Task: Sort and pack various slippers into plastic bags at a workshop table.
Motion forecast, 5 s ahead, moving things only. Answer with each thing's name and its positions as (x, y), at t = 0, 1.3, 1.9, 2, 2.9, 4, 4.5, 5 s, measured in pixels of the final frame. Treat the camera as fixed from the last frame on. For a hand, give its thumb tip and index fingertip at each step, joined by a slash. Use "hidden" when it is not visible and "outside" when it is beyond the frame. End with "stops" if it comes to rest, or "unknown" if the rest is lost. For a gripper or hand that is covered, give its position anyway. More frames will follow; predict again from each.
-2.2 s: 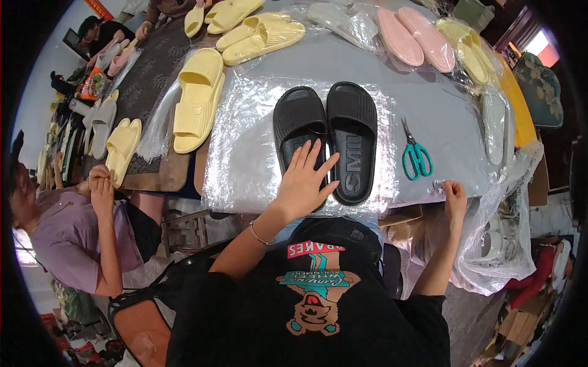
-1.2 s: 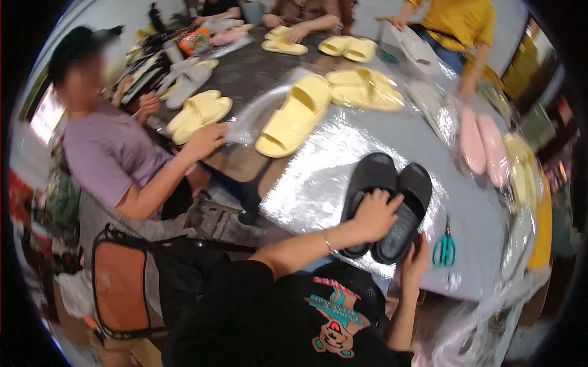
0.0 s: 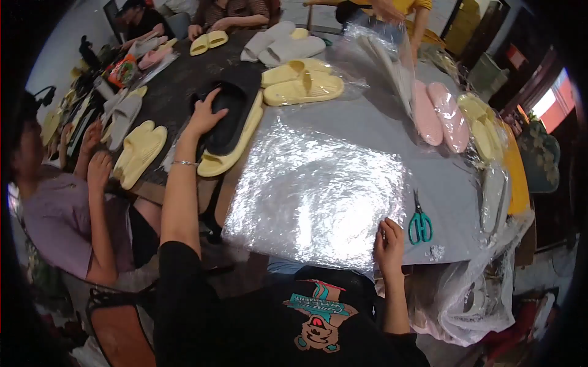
pair of pink slippers: (439, 115) (421, 112) (379, 272) (361, 236) (311, 178) (364, 190) (414, 203) (336, 198)
clear plastic slipper bag: (439, 117) (422, 115) (395, 266) (360, 236) (301, 184) (310, 188) (307, 198) (306, 197)
left hand: (225, 111)/(219, 90) (313, 220)/(311, 190) (348, 296)/(356, 233) (337, 270)/(335, 223) (235, 184)/(238, 187) (277, 210)/(273, 185) (287, 198)/(289, 175) (293, 165)/(288, 144)
right hand: (380, 235)/(383, 224) (451, 126)/(446, 122) (441, 242)/(447, 232) (384, 193)/(397, 193) (375, 185)/(370, 181) (372, 196)/(363, 184) (428, 217)/(440, 192) (337, 195)/(351, 184)

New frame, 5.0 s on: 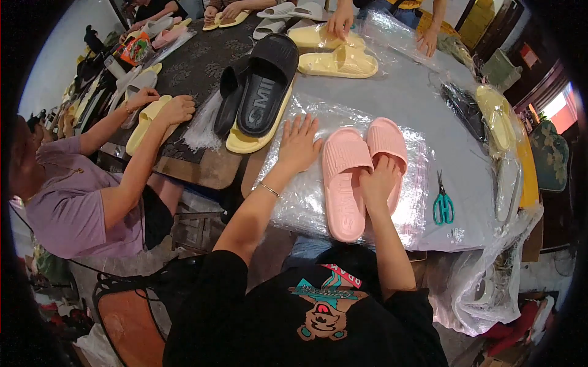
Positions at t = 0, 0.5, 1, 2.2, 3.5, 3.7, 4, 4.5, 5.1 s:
pair of pink slippers: (364, 174) (364, 176) (363, 164) (364, 164) (362, 159) (352, 127) (238, 68) (222, 82) (219, 84)
left hand: (319, 141)/(314, 120) (337, 176)/(340, 155) (375, 186)/(376, 160) (371, 189)/(371, 164) (373, 171)/(366, 152) (354, 151)/(348, 145) (239, 74)/(227, 68) (216, 93)/(213, 85) (326, 192)/(322, 166)
right hand: (364, 172)/(377, 161) (390, 203)/(391, 197) (386, 209)/(388, 202) (452, 231)/(454, 233) (398, 200)/(400, 185) (392, 199)/(397, 186) (391, 200)/(398, 187) (453, 167)/(463, 160) (486, 230)/(488, 239)

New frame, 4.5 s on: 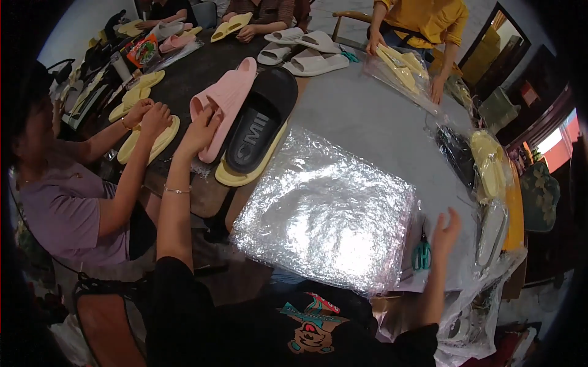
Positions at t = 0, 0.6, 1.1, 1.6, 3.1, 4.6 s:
left hand: (216, 117)/(214, 107) (310, 234)/(310, 208) (319, 236)/(320, 211) (316, 234)/(317, 210) (313, 234)/(316, 211) (301, 226)/(307, 204)
right hand: (440, 216)/(451, 209) (467, 274)/(469, 282) (448, 313)/(460, 312) (437, 312)/(443, 304) (444, 321)/(464, 319) (475, 325)/(482, 328)

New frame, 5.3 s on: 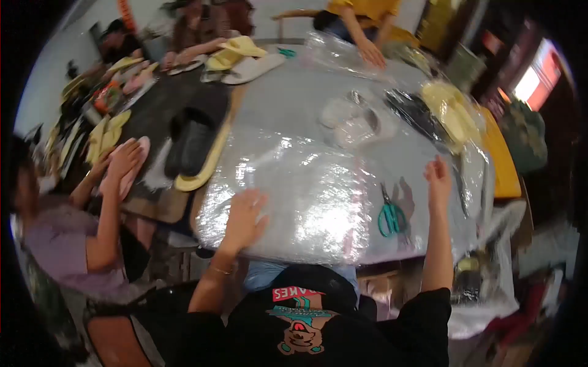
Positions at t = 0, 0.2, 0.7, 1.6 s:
left hand: (268, 219)/(266, 196) (258, 216)/(261, 193) (255, 211)/(256, 188) (258, 210)/(260, 190)
right hand: (437, 167)/(437, 164) (497, 268)/(497, 271) (473, 318)/(462, 334) (459, 300)/(481, 283)

